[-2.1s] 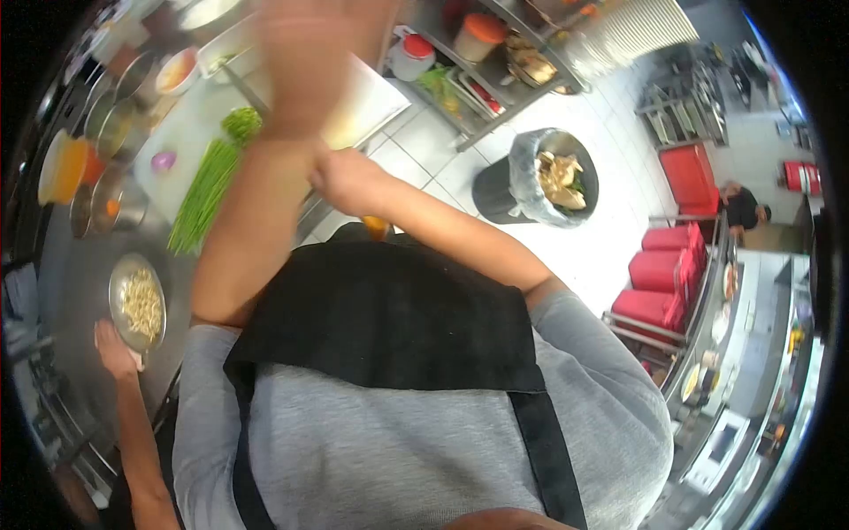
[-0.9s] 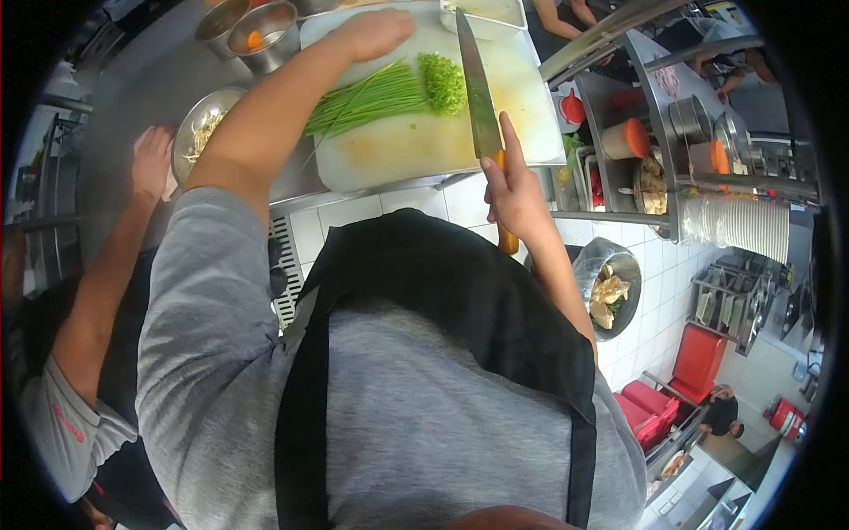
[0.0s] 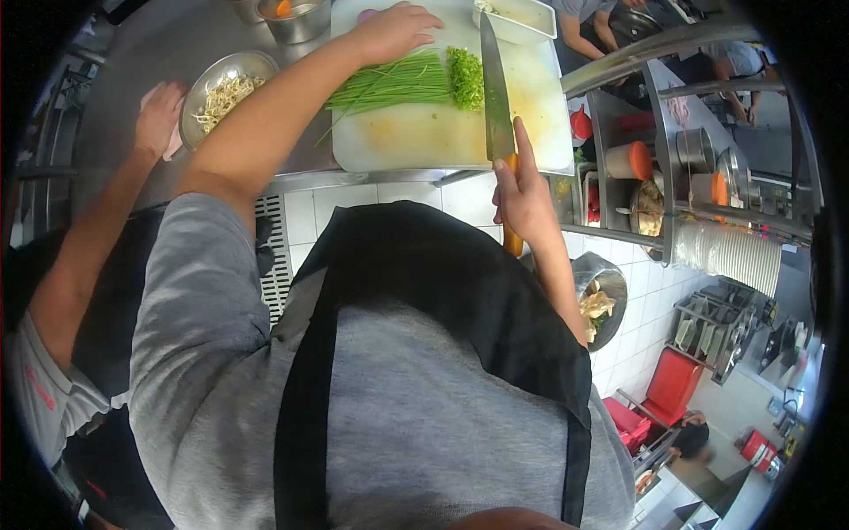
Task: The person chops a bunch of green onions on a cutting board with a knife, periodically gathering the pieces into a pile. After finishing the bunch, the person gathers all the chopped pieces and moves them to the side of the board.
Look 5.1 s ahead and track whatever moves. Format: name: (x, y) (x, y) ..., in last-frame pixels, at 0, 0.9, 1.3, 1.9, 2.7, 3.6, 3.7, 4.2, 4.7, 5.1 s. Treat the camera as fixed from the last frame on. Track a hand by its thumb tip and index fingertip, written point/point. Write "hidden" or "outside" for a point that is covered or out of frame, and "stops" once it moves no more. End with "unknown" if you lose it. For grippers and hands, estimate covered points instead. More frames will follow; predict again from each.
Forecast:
chef's knife with orange handle: (500, 135) (449, 107) (453, 102) (460, 95) (447, 90) (441, 92) (440, 94) (445, 89) (435, 96) (435, 95)
bunch of green onions: (393, 85) (370, 85) stops
left hand: (432, 45)/(431, 32) (426, 90)/(421, 63) (428, 66)/(422, 52) (426, 67)/(425, 61) (424, 67)/(424, 64) (421, 69)/(422, 64) (421, 68)/(422, 64) (420, 67)/(418, 64) (419, 65)/(417, 62) (418, 73)/(417, 64)
right hand: (496, 166)/(520, 125) (445, 129)/(457, 86) (450, 122)/(461, 81) (458, 112)/(465, 68) (451, 113)/(454, 69) (435, 113)/(453, 70) (436, 112)/(447, 73) (433, 112)/(448, 76) (441, 127)/(446, 73) (431, 117)/(445, 74)

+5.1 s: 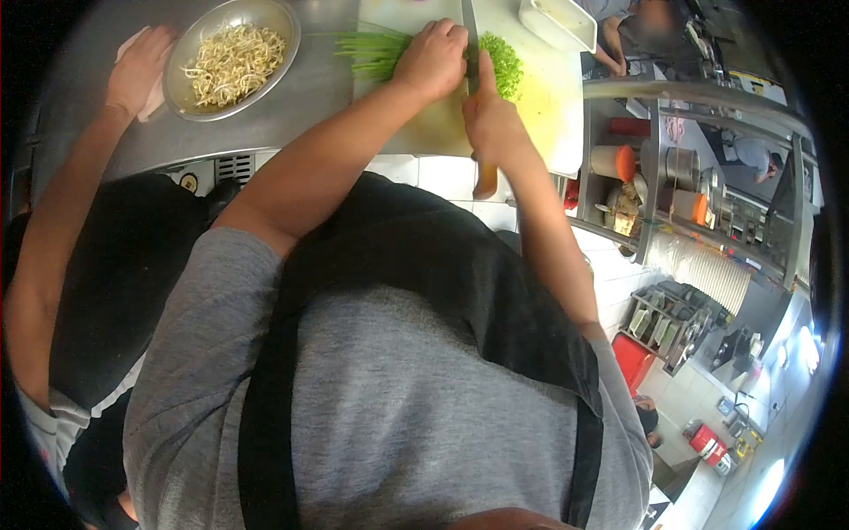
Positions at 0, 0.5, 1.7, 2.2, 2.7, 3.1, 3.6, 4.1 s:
chef's knife with orange handle: (475, 85) (490, 84) (493, 88) (493, 89) (493, 88) (489, 85) (498, 85) (486, 94)
bunch of green onions: (398, 56) (400, 55) (435, 57) (424, 57) (421, 58) (414, 57) stops
left hand: (458, 56)/(460, 46) (459, 53)/(460, 47) (458, 71)/(469, 42) (449, 87)/(452, 79) (473, 50)/(467, 44) (471, 42)/(465, 37) (467, 45)/(464, 41) (462, 47)/(463, 42)
right hand: (467, 108)/(488, 64) (479, 102)/(496, 54) (487, 106)/(510, 69) (487, 107)/(510, 69) (486, 109)/(509, 73) (477, 107)/(505, 67) (493, 100)/(511, 55) (481, 118)/(500, 73)

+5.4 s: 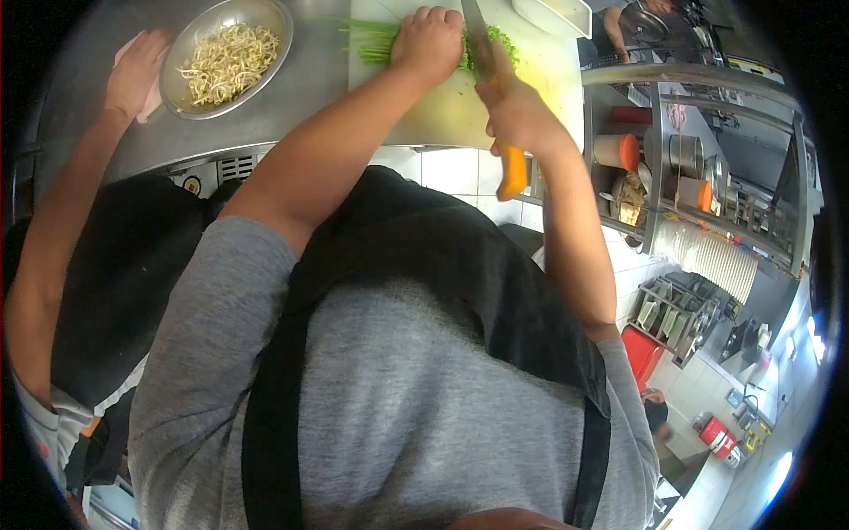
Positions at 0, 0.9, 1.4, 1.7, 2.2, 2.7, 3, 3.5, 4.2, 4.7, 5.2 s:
chef's knife with orange handle: (488, 77) (470, 72) (479, 72) (478, 72) (472, 72) (474, 72) (475, 73) (475, 73) (479, 84) (477, 74) (482, 73)
left hand: (451, 31)/(448, 26) (448, 30)/(447, 22) (454, 64)/(454, 31) (447, 57)/(448, 26) (462, 46)/(451, 22) (440, 64)/(462, 22) (447, 64)/(457, 22) (456, 30)/(446, 27) (449, 39)/(451, 30) stops

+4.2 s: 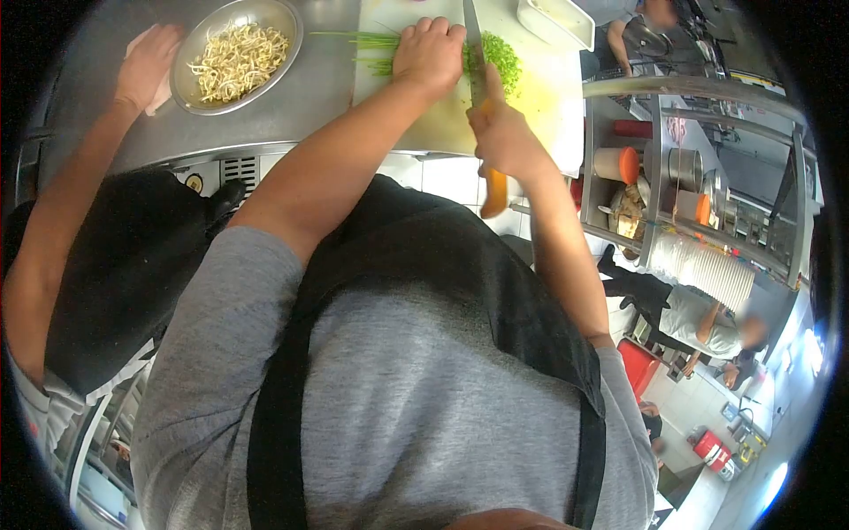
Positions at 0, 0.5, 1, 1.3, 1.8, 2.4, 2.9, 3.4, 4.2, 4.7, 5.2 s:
chef's knife with orange handle: (480, 93) (479, 83) (484, 82) (488, 78) (467, 82) (493, 86) (485, 84) (485, 85) (496, 83) (493, 85) (497, 78)
bunch of green onions: (403, 56) (403, 56) (403, 54) (399, 53) (400, 54) (413, 49) (422, 51) (427, 52) (420, 53) stops
left hand: (453, 48)/(456, 39) (454, 47)/(453, 40) (449, 50)/(454, 39) (447, 51)/(450, 40) (447, 48)/(446, 37) (466, 43)/(464, 36) (469, 62)/(460, 38) (458, 74)/(462, 41) (460, 47)/(459, 40) stops
right hand: (473, 114)/(494, 72) (469, 103)/(489, 61) (471, 102)/(488, 56) (473, 108)/(489, 54) (460, 100)/(485, 63) (485, 107)/(511, 69) (476, 105)/(503, 65) (476, 104)/(502, 63) (487, 96)/(507, 59) (486, 102)/(499, 63) (486, 95)/(500, 55)

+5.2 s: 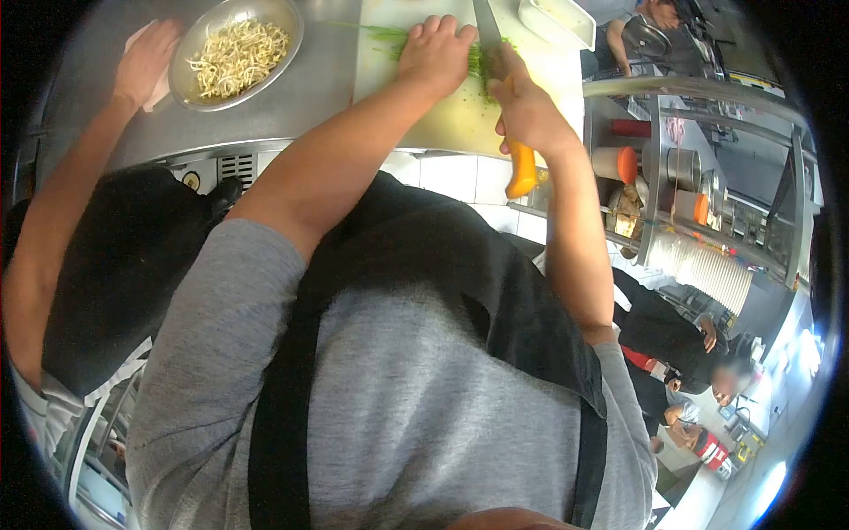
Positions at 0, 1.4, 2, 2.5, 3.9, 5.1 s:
chef's knife with orange handle: (499, 77) (489, 77) (477, 74) (491, 81) (479, 85) (495, 77)
bunch of green onions: (417, 49) (413, 47) (414, 47) (424, 48) (429, 50) (441, 61)
left hand: (458, 51)/(467, 38) (455, 50)/(460, 39) (454, 50)/(455, 37) (474, 40)/(463, 32) (452, 51)/(468, 38) (427, 104)/(442, 87)
right hand: (488, 94)/(502, 54) (477, 96)/(493, 51) (468, 97)/(485, 53) (483, 98)/(504, 60) (474, 107)/(496, 64) (490, 126)/(495, 75)

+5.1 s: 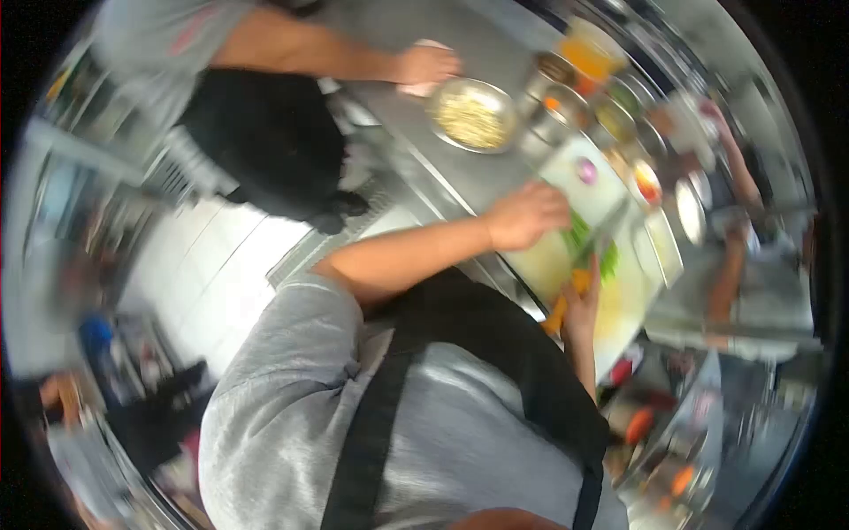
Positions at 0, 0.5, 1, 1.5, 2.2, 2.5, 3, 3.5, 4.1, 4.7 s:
chef's knife with orange handle: (590, 254) (590, 278) hidden hidden (586, 258) (589, 275) (611, 281) (615, 286) (602, 277) (604, 281)
left hand: (543, 234)/(558, 230) (349, 403)/(351, 403) (316, 490)/(317, 487) (296, 515)/(293, 510) (283, 483)/(279, 476) (306, 429)/(305, 420) (522, 275)/(529, 255) (576, 250)/(596, 218) (559, 260)/(584, 233) (591, 305)/(616, 296)
right hand: (566, 283)/(592, 255) (570, 296)/(579, 265) (565, 302)/(568, 285) (578, 269)/(579, 254) (565, 290)/(566, 259) (567, 310)/(567, 277) (580, 324)/(586, 293) (583, 335)/(613, 313) (578, 336)/(603, 319) (592, 348)/(614, 335)

